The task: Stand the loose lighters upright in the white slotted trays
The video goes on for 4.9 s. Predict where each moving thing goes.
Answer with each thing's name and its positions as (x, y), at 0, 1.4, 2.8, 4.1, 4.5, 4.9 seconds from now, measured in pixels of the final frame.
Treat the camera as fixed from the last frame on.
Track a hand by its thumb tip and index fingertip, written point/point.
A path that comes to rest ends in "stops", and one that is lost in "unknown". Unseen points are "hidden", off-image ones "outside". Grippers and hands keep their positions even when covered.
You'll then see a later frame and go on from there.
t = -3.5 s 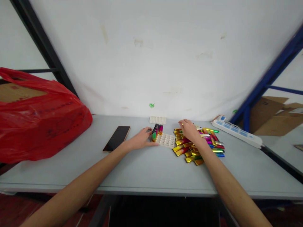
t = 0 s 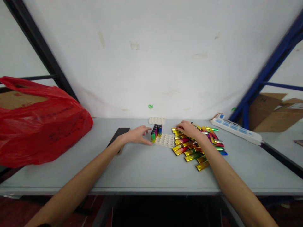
red and gold lighter: (178, 128) (174, 128) (160, 133) stops
green and gold lighter: hidden hidden (176, 131) (173, 125) (170, 131) (168, 131)
left hand: (152, 146)/(152, 131) (159, 145)/(156, 135) stops
right hand: (178, 128)/(176, 128) (168, 125)/(174, 132) (174, 128)/(173, 129) (167, 122)/(171, 130) (163, 129)/(171, 136) (163, 128)/(165, 133)

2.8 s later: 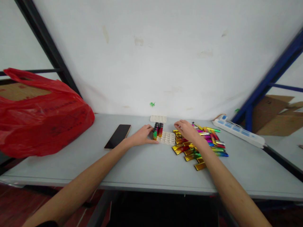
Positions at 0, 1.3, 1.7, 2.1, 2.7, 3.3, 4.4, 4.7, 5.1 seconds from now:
green and gold lighter: (177, 130) (174, 124) (170, 130) (169, 130) (164, 134) (160, 133) stops
right hand: (175, 127)/(174, 128) (168, 121)/(171, 129) (164, 128)/(171, 135) (164, 127)/(165, 131) (157, 134)/(163, 137) (182, 141)/(181, 141) (174, 121)/(175, 130) unknown

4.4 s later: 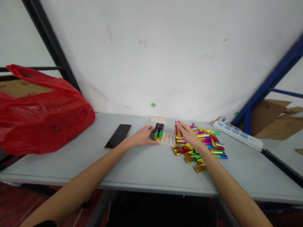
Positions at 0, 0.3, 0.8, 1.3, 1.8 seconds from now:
magenta and gold lighter: (178, 128) (178, 129) (176, 131) (169, 136) (161, 137)

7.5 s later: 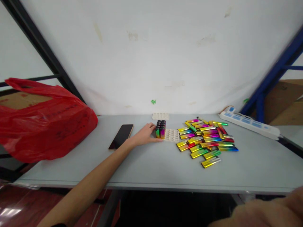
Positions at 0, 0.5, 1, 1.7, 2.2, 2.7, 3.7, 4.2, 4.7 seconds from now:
green and gold lighter: hidden hidden hidden hidden (187, 119) (181, 116) (180, 123) (173, 125) (168, 126)

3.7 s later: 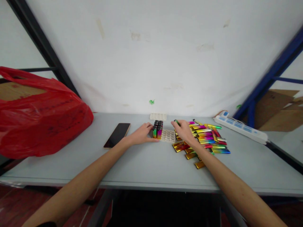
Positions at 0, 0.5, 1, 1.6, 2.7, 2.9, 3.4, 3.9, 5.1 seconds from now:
green and gold lighter: (177, 124) (171, 126) (165, 127) stops
silver and gold lighter: hidden hidden hidden hidden hidden hidden (182, 129) (178, 122) hidden
right hand: (171, 121)/(178, 128) (167, 121)/(171, 128) (162, 129)/(167, 131) (193, 110)/(193, 120) (184, 116)/(188, 127) (183, 118)/(186, 126) (183, 130)/(183, 130) (178, 115)/(178, 119) unknown

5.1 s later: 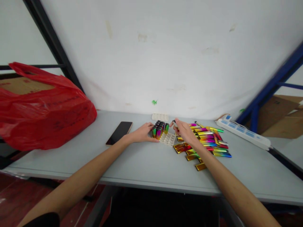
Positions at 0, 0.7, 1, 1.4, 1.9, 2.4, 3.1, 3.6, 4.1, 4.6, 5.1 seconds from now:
blue and gold lighter: (182, 134) (182, 134) (182, 134) (182, 135) (184, 120) (176, 125) (179, 125) (168, 131) (167, 132) (165, 133) (165, 131)

